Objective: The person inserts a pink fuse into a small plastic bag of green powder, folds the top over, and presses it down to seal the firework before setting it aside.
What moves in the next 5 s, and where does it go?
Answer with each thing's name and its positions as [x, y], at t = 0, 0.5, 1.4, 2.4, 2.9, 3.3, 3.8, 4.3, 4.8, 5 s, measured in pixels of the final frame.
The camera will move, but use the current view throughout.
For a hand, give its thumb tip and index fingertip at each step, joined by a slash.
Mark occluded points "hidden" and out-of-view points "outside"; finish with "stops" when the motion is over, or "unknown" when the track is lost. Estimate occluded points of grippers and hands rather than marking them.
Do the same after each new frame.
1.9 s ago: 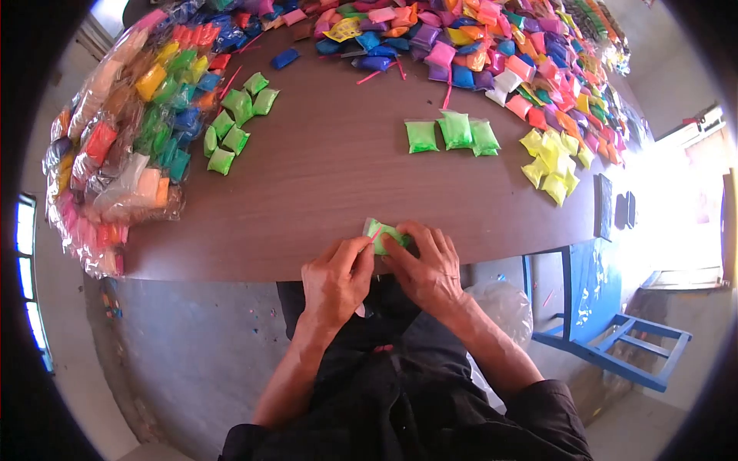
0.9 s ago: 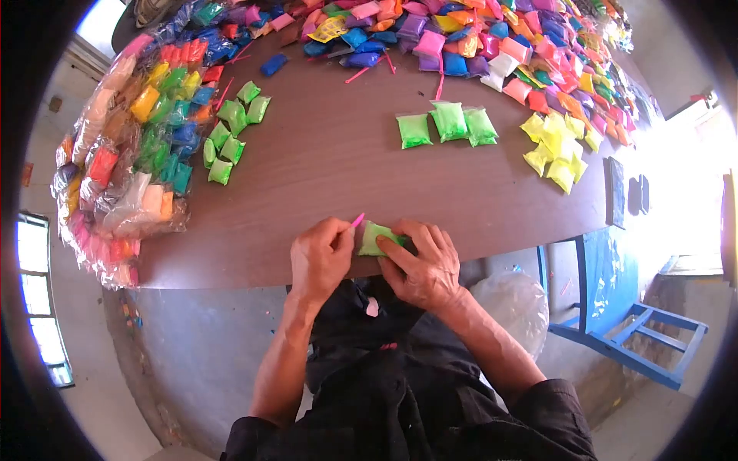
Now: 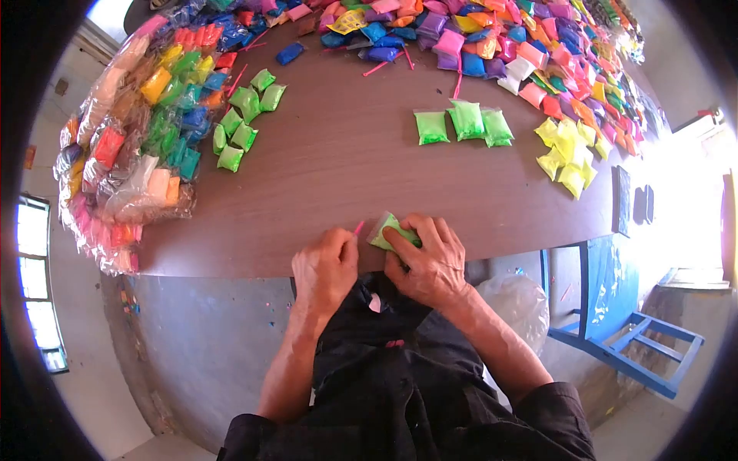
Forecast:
pink plastic stick: [359, 228] [353, 227] [313, 226] [359, 237] [384, 230] [382, 235] [379, 240] [354, 231] [363, 237] [345, 230]
small green powder bag: [391, 233] [389, 234] [385, 239] [384, 238] [389, 234] [388, 236] [387, 235] [374, 237] stops
left hand: [350, 237]/[346, 241] [346, 238]/[342, 243] [308, 235]/[306, 239] [353, 250]/[351, 246] [376, 238]/[374, 237] [372, 241]/[370, 237] [366, 244]/[369, 240] [350, 244]/[348, 239] [353, 243]/[351, 243] [338, 243]/[338, 239]

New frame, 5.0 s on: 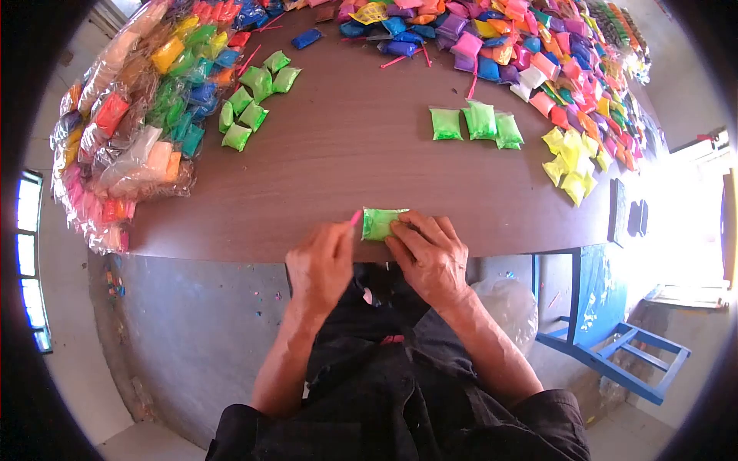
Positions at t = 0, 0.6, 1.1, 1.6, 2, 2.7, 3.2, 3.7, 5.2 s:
pink plastic stick: [355, 218] [382, 225] [375, 223] [345, 210] [357, 223] [264, 205] [266, 200] [266, 200] [259, 200]
small green powder bag: [383, 225] [385, 221] [383, 221] [380, 223] [381, 223] [383, 219] [433, 139] [457, 119] [454, 121]
small green powder bag: [236, 137] [236, 137] [236, 137] [236, 137] [236, 137] [236, 137] [236, 137] [236, 137] [340, 179]
left hand: [348, 230]/[348, 226] [373, 240]/[379, 234] [366, 235]/[367, 228] [339, 222]/[338, 219] [351, 240]/[350, 235] [262, 216]/[259, 216] [264, 211]/[261, 209] [264, 212]/[261, 210] [261, 212]/[257, 213]
right hand: [395, 241]/[397, 228] [395, 238]/[398, 226] [393, 238]/[396, 226] [394, 238]/[397, 228] [393, 238]/[396, 227] [390, 237]/[390, 213] [431, 172]/[431, 148] [457, 148]/[454, 119] [363, 198]/[349, 172]

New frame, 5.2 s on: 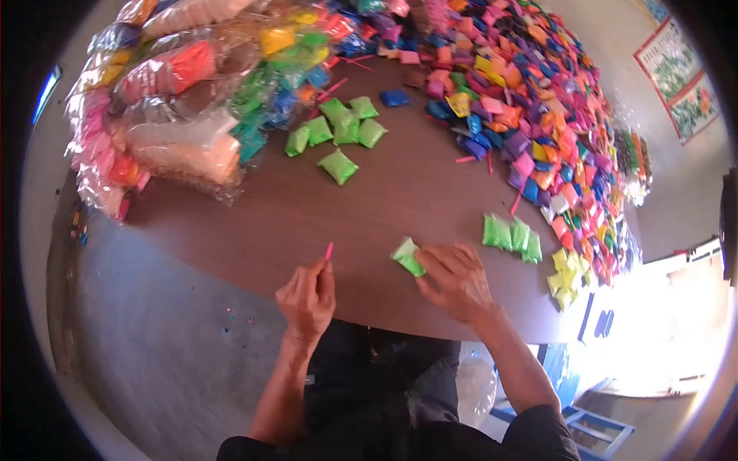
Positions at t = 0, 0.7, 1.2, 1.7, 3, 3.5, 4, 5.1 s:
pink plastic stick: [329, 251] [329, 251] [330, 251] [331, 251] [329, 251] [365, 274] [423, 298] [438, 284]
small green powder bag: [408, 257] [426, 283] [424, 279] [431, 284] [425, 272] [436, 302] stops
left hand: [325, 264]/[324, 264] [326, 263]/[323, 263] [327, 261]/[323, 261] [327, 263]/[323, 262] [326, 264]/[325, 262] [359, 285]/[355, 284] [413, 303]/[411, 306] [430, 288]/[425, 289]
right hand: [424, 280]/[422, 255] [407, 330]/[426, 285] [399, 329]/[423, 280] [416, 320]/[445, 269] [404, 314]/[419, 281] [429, 329]/[435, 310] [433, 329]/[440, 314] [436, 328]/[444, 315]

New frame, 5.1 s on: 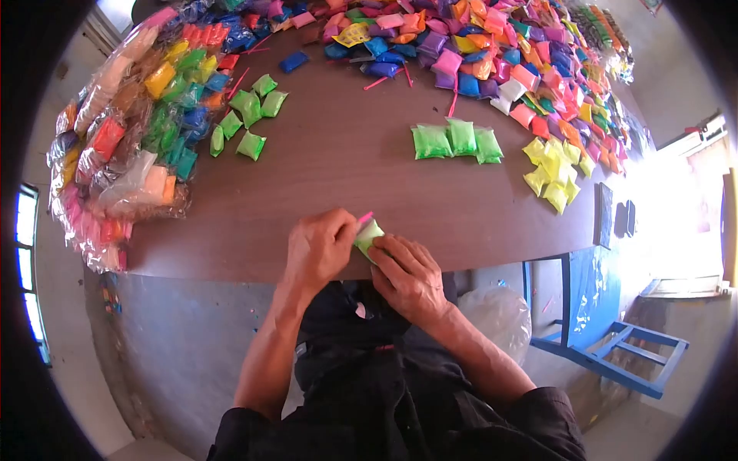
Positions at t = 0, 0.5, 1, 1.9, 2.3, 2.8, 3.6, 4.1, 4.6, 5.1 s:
pink plastic stick: [364, 219] [364, 242] [339, 237] [347, 230] [351, 219] [351, 247] [346, 249] [348, 248] [331, 233] [346, 250]
small green powder bag: [370, 239] [368, 239] [369, 243] [366, 243] [365, 242] [361, 240] [356, 240] stops
left hand: [356, 225]/[352, 228] [351, 245]/[344, 249] [334, 245]/[329, 248] [340, 237]/[335, 244] [344, 224]/[336, 230] [344, 251]/[338, 253] [340, 259]/[335, 262] [342, 257]/[336, 261] [330, 246]/[325, 252] [338, 260]/[335, 265]
right hand: [378, 267]/[375, 251] [374, 270]/[369, 249] [374, 273]/[373, 252] [372, 262]/[373, 246] [370, 260]/[374, 246] [366, 255]/[372, 246] [369, 257]/[363, 240] [367, 255]/[364, 240] stops

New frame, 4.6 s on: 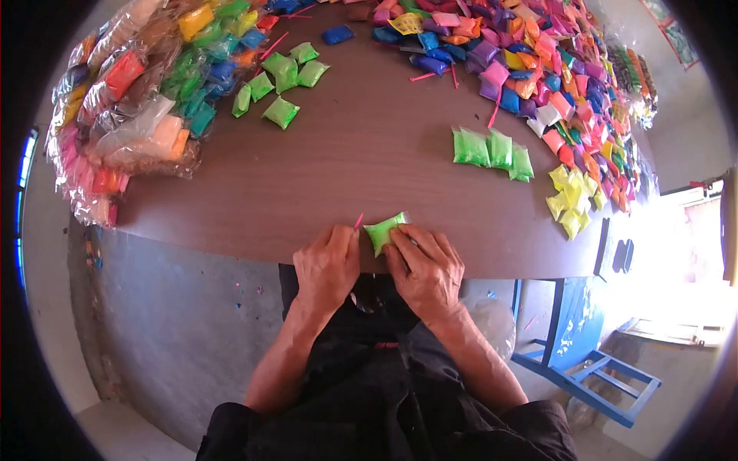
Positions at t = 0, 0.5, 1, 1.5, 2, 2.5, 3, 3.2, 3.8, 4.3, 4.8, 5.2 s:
pink plastic stick: [359, 221] [373, 243] [358, 227] [334, 205] [336, 206] [317, 201] [270, 187] [269, 188] [278, 188] [363, 227] [359, 207] [369, 198]
small green powder bag: [385, 233] [385, 232] [385, 233] [403, 230] [522, 202] stops
small green powder bag: [280, 112] [280, 112] [280, 112] [280, 112] [280, 112] [280, 112] [280, 112] [276, 112] [365, 231] [374, 228] stops
left hand: [355, 235]/[349, 241] [363, 251]/[360, 256] [356, 241]/[350, 247] [331, 216]/[326, 222] [332, 216]/[327, 221] [315, 213]/[309, 217] [269, 197]/[263, 204] [269, 196]/[264, 203] [276, 197]/[274, 204] [360, 239]/[356, 238] [352, 213]/[347, 215] [364, 202]/[357, 204]
right hand: [390, 248]/[396, 234] [393, 246]/[396, 234] [390, 247]/[396, 234] [404, 251]/[416, 226] [525, 223]/[531, 200] [528, 223]/[542, 193] [290, 140]/[278, 112] [282, 130]/[274, 108] [380, 263]/[373, 237] [383, 259]/[373, 233] [383, 264]/[377, 234] [378, 261]/[379, 235]

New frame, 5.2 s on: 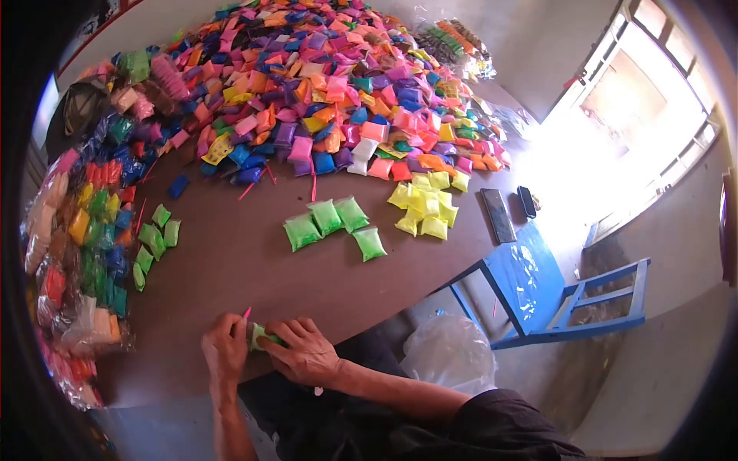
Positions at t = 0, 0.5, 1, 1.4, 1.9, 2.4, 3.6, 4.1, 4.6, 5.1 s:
pink plastic stick: [246, 315] [240, 332] hidden hidden hidden hidden [246, 323] [251, 324] [248, 322] [241, 317]
left hand: [243, 320]/[240, 323] [235, 339]/[233, 344] [244, 355]/[241, 360] [250, 351]/[249, 354] [250, 349]/[248, 353] [250, 346]/[247, 352] [242, 331]/[238, 335] [243, 336]/[242, 336] [241, 336]/[241, 335] [234, 331]/[236, 327]
right hand: [276, 357]/[261, 340] [276, 355]/[263, 340] [272, 354]/[261, 339] [272, 355]/[262, 339] [268, 351]/[262, 337] [270, 350]/[266, 340] [270, 346]/[263, 336] stops

